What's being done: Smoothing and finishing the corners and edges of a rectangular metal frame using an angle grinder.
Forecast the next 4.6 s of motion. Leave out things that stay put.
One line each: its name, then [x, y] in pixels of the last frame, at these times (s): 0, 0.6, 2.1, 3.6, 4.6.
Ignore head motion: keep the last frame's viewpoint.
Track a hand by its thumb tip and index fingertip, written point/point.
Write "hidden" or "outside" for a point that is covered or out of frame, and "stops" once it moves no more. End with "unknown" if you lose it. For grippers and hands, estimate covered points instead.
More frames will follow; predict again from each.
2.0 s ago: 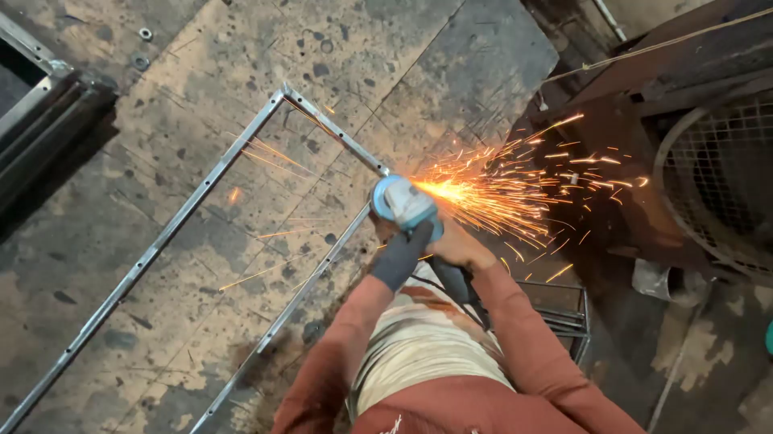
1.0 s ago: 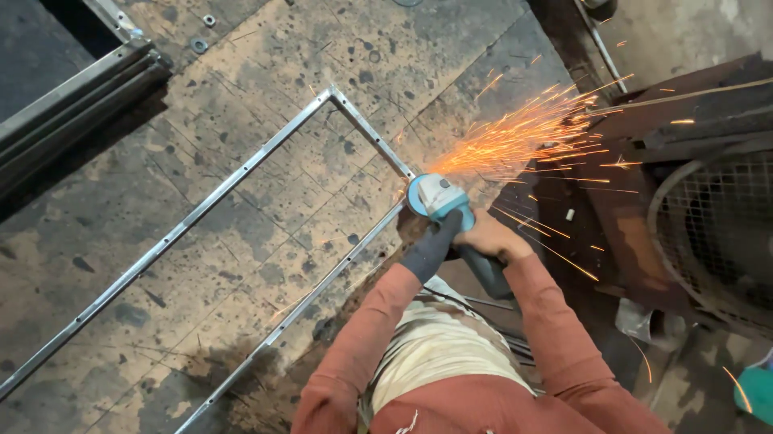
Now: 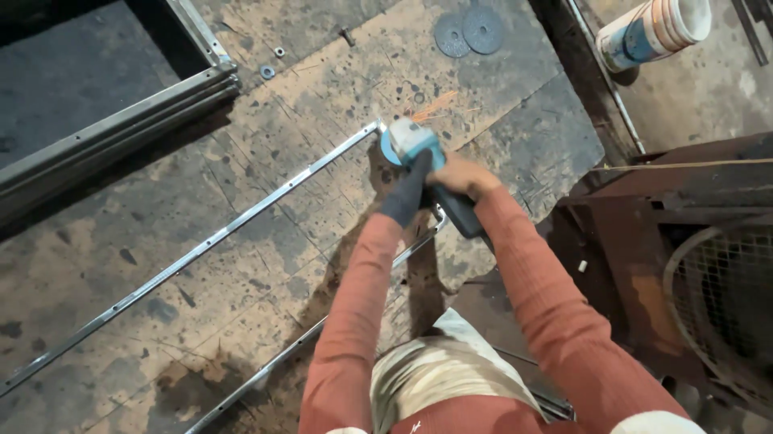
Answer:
angle grinder with blue disc: [424, 159] [426, 141] [436, 105] [429, 108] [425, 116]
left hand: [425, 154]/[429, 162] [426, 135]/[433, 141] [447, 110]/[441, 108] [439, 117]/[439, 113] [438, 124]/[433, 116]
right hand: [427, 179]/[431, 163] [428, 162]/[434, 137] [440, 136]/[434, 109] [442, 140]/[440, 89] [439, 139]/[437, 91]

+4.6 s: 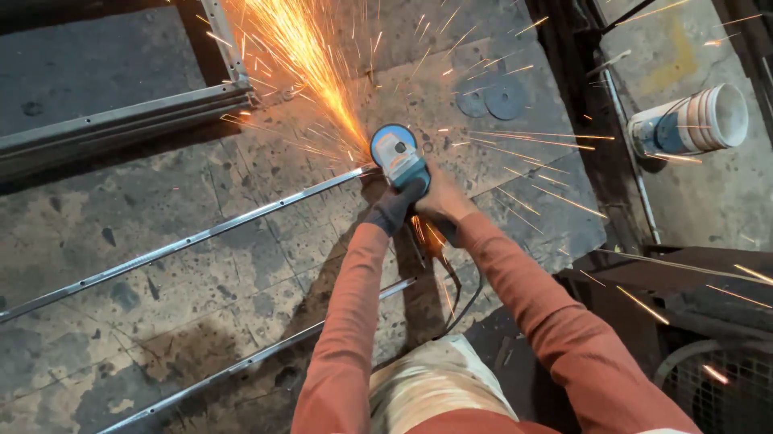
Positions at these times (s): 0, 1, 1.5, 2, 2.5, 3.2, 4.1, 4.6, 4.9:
angle grinder with blue disc: [407, 172] [406, 166] [404, 170] [407, 172] [419, 183] [425, 199] [418, 189] [416, 198] [416, 199]
left hand: [419, 183]/[420, 174] [418, 178]/[421, 176] [417, 182]/[417, 178] [419, 182]/[422, 178] [424, 189]/[429, 190] [433, 196]/[440, 200] [422, 187]/[429, 194] [426, 201]/[422, 198] [423, 203]/[426, 200]
right hand: [410, 197]/[420, 153] [407, 201]/[417, 153] [408, 195]/[418, 153] [408, 199]/[416, 155] [414, 205]/[423, 175] [424, 222]/[413, 198] [420, 214]/[419, 197] [414, 225]/[411, 207] [418, 229]/[415, 215]

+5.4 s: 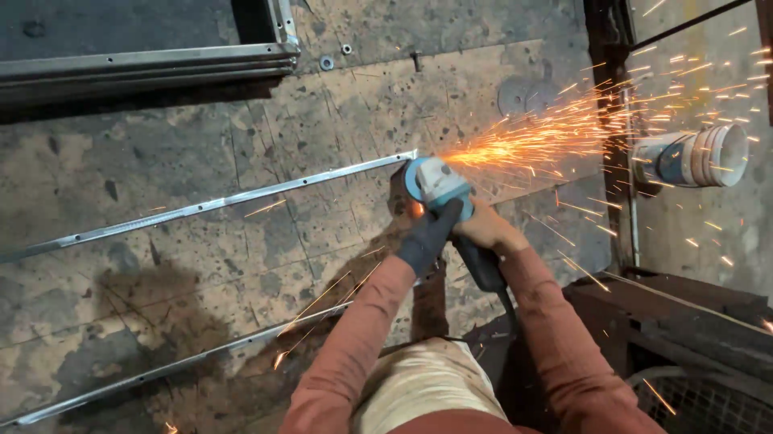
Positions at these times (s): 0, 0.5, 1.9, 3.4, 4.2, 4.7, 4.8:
angle grinder with blue disc: [453, 203] [446, 190] [441, 190] [446, 192] [484, 254] [520, 243] [522, 241]
left hand: [456, 205]/[456, 192] [452, 192]/[454, 183] [445, 193]/[452, 201] [449, 189]/[458, 190] [491, 259]/[477, 265] [516, 321]/[499, 283] [514, 330]/[502, 294]
right hand: [446, 227]/[440, 202] [444, 217]/[442, 201] [442, 217]/[444, 199] [439, 211]/[435, 195] [481, 285]/[478, 258] [500, 275]/[505, 246] [500, 274]/[505, 246]

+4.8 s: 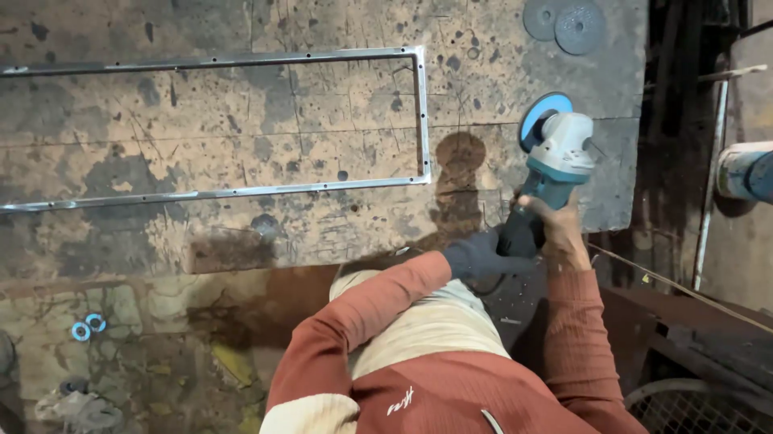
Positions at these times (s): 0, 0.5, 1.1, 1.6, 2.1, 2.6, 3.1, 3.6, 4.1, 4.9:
angle grinder with blue disc: [553, 174] [554, 212] [525, 254] [521, 276] [528, 306] [507, 295] [494, 279] [486, 276] [483, 278] [496, 277]
rectangular metal frame: [205, 63] [205, 63] [159, 79] [180, 206] [210, 233] [242, 222] [288, 222] [296, 222] [292, 228] [304, 216]
left hand: [528, 266]/[525, 239] [338, 86]/[311, 53] [243, 67]/[245, 67] [262, 194]/[274, 164] [363, 213]/[361, 195] [384, 195]/[392, 176] [424, 206]/[420, 187] [422, 203]/[416, 187] [411, 214]/[413, 193] [411, 193]/[422, 181]
right hand: [522, 201]/[533, 178] [514, 231]/[529, 214] [490, 261]/[501, 255] [482, 286]/[494, 275] [495, 320]/[503, 313] [479, 323]/[492, 303] [466, 311]/[480, 280] [460, 308]/[477, 278] [458, 311]/[477, 280] [469, 311]/[486, 282]

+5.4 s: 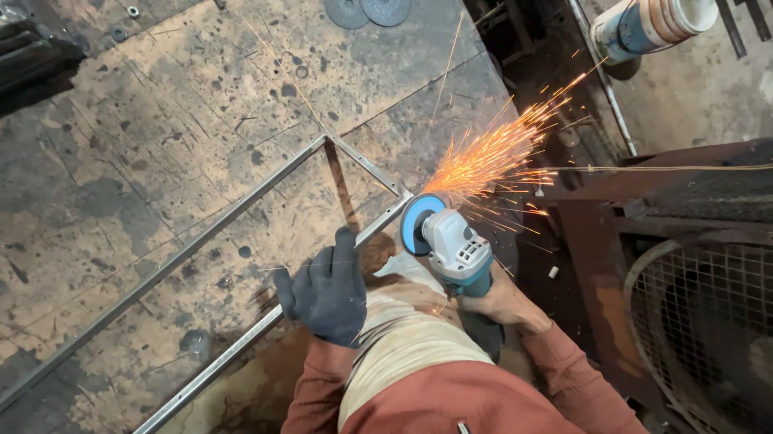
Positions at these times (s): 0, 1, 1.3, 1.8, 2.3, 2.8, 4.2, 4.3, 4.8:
angle grinder with blue disc: [457, 253] [455, 258] [456, 253] [449, 261] [451, 259] [444, 258] [439, 255] [438, 258] [433, 262]
right hand: [456, 304]/[457, 255] [456, 313]/[448, 270] [458, 310]/[452, 270] [452, 312]/[447, 269] [449, 309]/[445, 272] [452, 312]/[443, 258] [445, 308]/[434, 269] [444, 309]/[435, 269] [440, 313]/[433, 265]

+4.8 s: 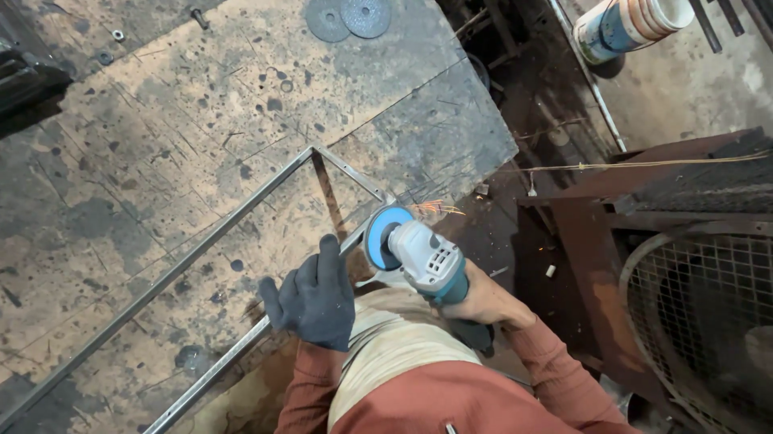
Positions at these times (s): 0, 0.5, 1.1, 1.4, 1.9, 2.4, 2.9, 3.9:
angle grinder with blue disc: [429, 263] [433, 253] [435, 249] [486, 208] [489, 163] [415, 167] [413, 186] [411, 191]
rectangular metal frame: [238, 348] [238, 346] [228, 344] [151, 355] [135, 348] [129, 364] [165, 397] [178, 397]
left hand: [339, 253]/[329, 239] [339, 253]/[329, 239] [329, 239]/[318, 228] [306, 218]/[291, 206] [307, 223]/[279, 209] [328, 205]/[294, 214] [352, 214]/[323, 224] [356, 214]/[328, 224]
right hand: [438, 313]/[429, 266] [438, 305]/[433, 271] [443, 300]/[425, 265] [465, 264]/[457, 225] [469, 217]/[455, 182] [434, 202]/[409, 180] [443, 211]/[405, 205] [444, 212]/[408, 209]

